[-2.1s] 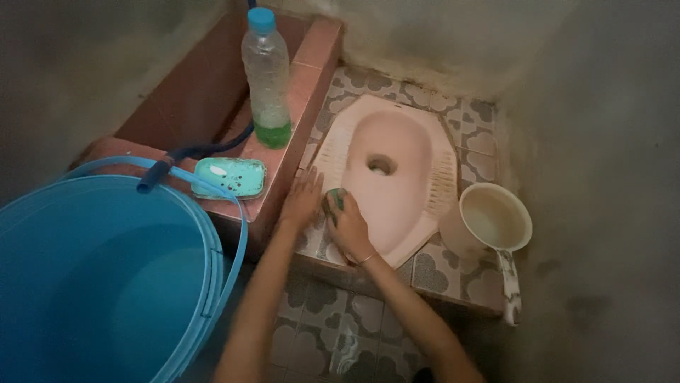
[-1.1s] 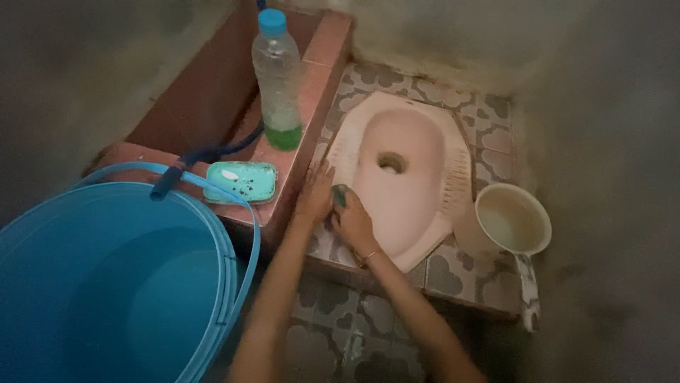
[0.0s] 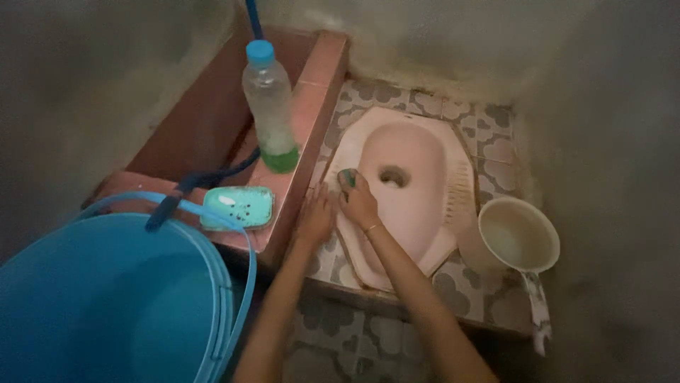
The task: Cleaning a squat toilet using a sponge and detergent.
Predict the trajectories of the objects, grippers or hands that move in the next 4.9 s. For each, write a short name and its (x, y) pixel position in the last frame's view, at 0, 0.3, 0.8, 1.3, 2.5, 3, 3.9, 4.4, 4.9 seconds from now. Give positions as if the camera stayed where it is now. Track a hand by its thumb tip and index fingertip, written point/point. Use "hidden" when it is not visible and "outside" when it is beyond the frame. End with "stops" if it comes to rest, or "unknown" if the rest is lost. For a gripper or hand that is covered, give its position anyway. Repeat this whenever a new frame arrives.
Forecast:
green scrub brush: (347, 180) (341, 147) (342, 179) (343, 218) (356, 145) (344, 178) (338, 181) (340, 190) (353, 169)
right hand: (342, 196)/(338, 174) (335, 158)/(334, 138) (336, 196)/(334, 174) (340, 237)/(336, 211) (349, 155)/(352, 141) (338, 191)/(335, 170) (336, 193)/(330, 173) (341, 205)/(330, 185) (350, 183)/(347, 163)

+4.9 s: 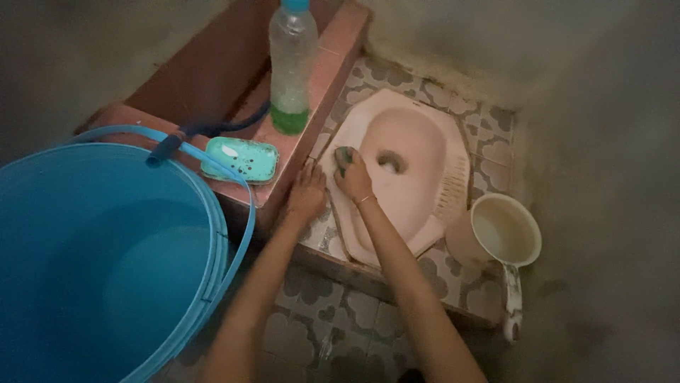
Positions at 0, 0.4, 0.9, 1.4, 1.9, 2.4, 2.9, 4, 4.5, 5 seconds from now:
green scrub brush: (343, 159) (331, 159) (333, 142) (332, 164) (342, 131) (333, 149) (335, 187) (353, 228) (356, 180) (373, 238)
left hand: (321, 192)/(321, 171) (324, 189)/(322, 177) (321, 190)/(315, 175) (327, 195)/(320, 181) (325, 193)/(321, 175) (326, 202)/(326, 185) (326, 199)/(326, 185) (333, 204)/(337, 185) (335, 201)/(336, 179) (338, 196)/(338, 177)
right hand: (337, 172)/(338, 152) (327, 173)/(325, 153) (329, 157)/(326, 138) (333, 181)/(329, 169) (335, 145)/(335, 132) (329, 161)/(329, 143) (332, 201)/(326, 182) (347, 245)/(349, 220) (348, 194)/(349, 169) (368, 240)/(368, 222)

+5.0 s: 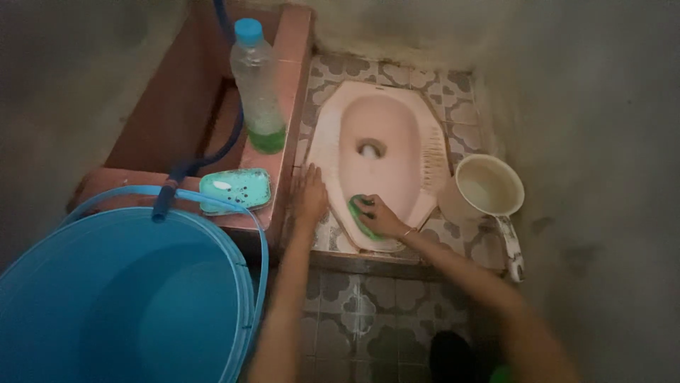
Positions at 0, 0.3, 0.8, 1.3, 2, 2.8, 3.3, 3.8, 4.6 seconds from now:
green scrub brush: (362, 215) (354, 197) (367, 174) (375, 181) (349, 171) (343, 174) (340, 153) (343, 187) (315, 165)
left hand: (320, 185)/(316, 167) (326, 184)/(320, 165) (330, 181)/(325, 164) (331, 185)/(324, 167) (329, 179)/(322, 162) (328, 180)/(318, 157) (319, 200)/(310, 178) (318, 198)/(310, 178) (314, 196)/(303, 176)
right hand: (359, 218)/(354, 202) (350, 203)/(350, 187) (363, 182)/(360, 168) (371, 193)/(367, 182) (349, 161)/(349, 157) (340, 173)/(340, 156) (337, 156)/(341, 138) (341, 196)/(342, 176) (322, 181)/(309, 165)

